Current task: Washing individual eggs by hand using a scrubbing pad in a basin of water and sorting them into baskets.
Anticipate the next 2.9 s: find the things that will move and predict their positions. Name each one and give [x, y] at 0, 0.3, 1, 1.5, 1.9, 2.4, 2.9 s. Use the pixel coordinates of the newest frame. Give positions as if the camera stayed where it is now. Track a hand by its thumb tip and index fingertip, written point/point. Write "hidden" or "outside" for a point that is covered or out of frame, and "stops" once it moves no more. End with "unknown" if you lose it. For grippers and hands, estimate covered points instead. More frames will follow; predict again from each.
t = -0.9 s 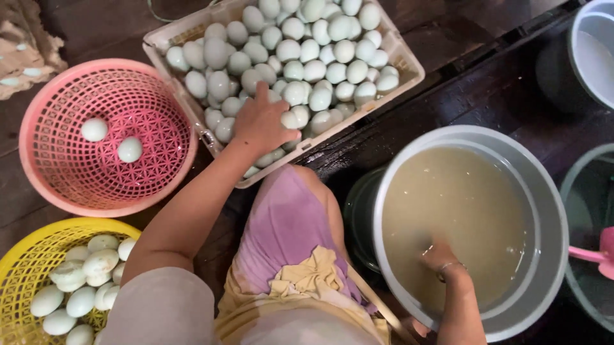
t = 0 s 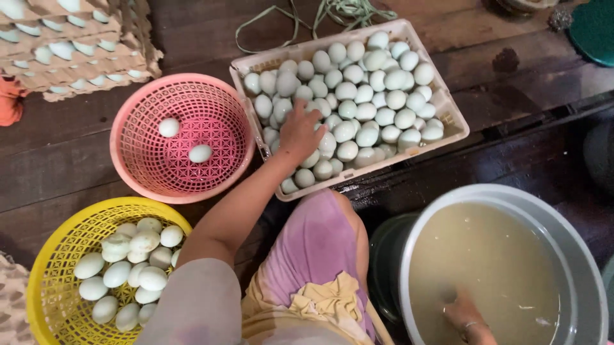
pale blue-green egg: [169, 127] [169, 127] [169, 127] [170, 126] [175, 117] [333, 78] [335, 90]
left hand: [325, 125]/[318, 120] [328, 123]/[318, 119] [204, 151]/[201, 143] [180, 132]/[159, 114] [181, 126]/[172, 106] [320, 99]/[330, 76] [340, 115]/[339, 84]
right hand: [435, 303]/[438, 291] [442, 305]/[442, 290] [436, 298]/[442, 290] [447, 312]/[446, 295] [445, 309]/[444, 296] [442, 307]/[444, 289] [442, 302]/[446, 283]

